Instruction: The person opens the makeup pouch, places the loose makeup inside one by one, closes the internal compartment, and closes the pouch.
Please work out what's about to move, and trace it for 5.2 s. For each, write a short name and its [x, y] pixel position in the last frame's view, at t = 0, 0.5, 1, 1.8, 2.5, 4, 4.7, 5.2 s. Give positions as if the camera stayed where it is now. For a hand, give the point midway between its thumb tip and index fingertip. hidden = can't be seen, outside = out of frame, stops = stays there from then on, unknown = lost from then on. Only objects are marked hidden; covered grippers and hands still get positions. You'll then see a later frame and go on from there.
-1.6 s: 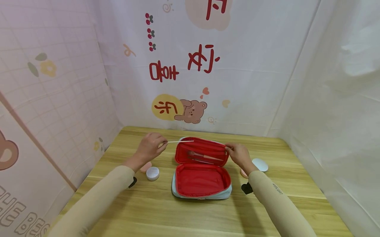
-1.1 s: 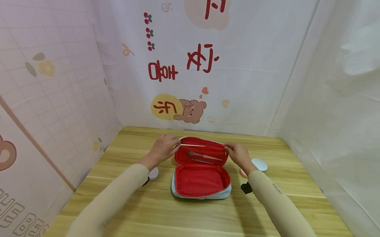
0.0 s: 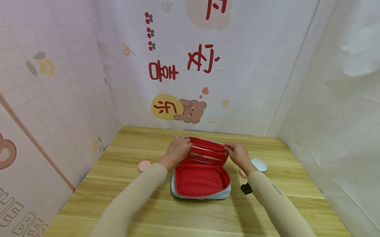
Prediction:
thin white makeup brush: [201, 149] [206, 155] [207, 156] stops
left hand: [191, 149] [195, 152] [196, 152] [193, 152] [182, 151] [180, 168] [182, 172] [183, 176]
right hand: [225, 148] [225, 148] [225, 148] [225, 147] [225, 148] [224, 158] [222, 161] [218, 174]

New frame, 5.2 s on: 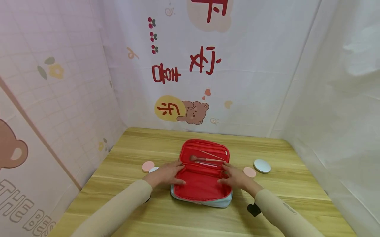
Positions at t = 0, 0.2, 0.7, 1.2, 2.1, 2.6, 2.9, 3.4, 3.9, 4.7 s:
left hand: [185, 176] [185, 176] [183, 177] [181, 177] [179, 176] [161, 163] [150, 164] [150, 167] [150, 167] [146, 162]
right hand: [221, 174] [219, 182] [219, 188] [218, 184] [219, 192] stops

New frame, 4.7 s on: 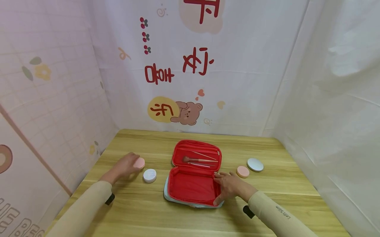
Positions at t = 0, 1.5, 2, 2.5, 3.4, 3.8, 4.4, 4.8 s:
round pink powder puff: [139, 163] [172, 162] [182, 167] [188, 172] [196, 178] [199, 180] stops
left hand: [140, 164] [174, 164] [184, 170] [189, 174] [197, 181] [200, 182] [200, 180] [194, 173]

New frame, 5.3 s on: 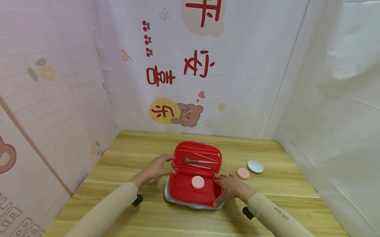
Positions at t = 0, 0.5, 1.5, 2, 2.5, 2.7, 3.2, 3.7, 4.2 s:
small round white jar: [151, 180] [151, 180] [150, 176] [154, 171] [166, 166] [170, 166] [181, 170] [184, 175] [186, 178]
left hand: [176, 166] [154, 168] [151, 178] [155, 171] [167, 167] [172, 167] [183, 171] [187, 176] [188, 181]

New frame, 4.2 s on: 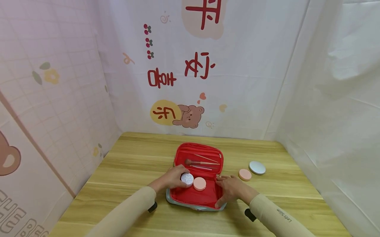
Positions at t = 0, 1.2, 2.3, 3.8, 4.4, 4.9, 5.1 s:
left hand: [190, 182] [180, 187] [173, 199] stops
right hand: [216, 195] [216, 195] [217, 193] [259, 168] stops

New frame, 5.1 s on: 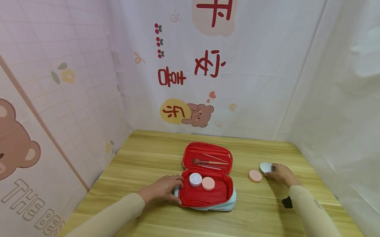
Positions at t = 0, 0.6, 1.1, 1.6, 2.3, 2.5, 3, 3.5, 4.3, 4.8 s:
round silver compact mirror: [268, 169] [270, 170] [269, 168] [254, 165] [231, 168] [226, 171] [213, 180] [205, 188] [200, 193] [200, 193]
right hand: [271, 171] [272, 175] [271, 171] [255, 168] [232, 171] [226, 173] [214, 183] [205, 191] [201, 198] [201, 196]

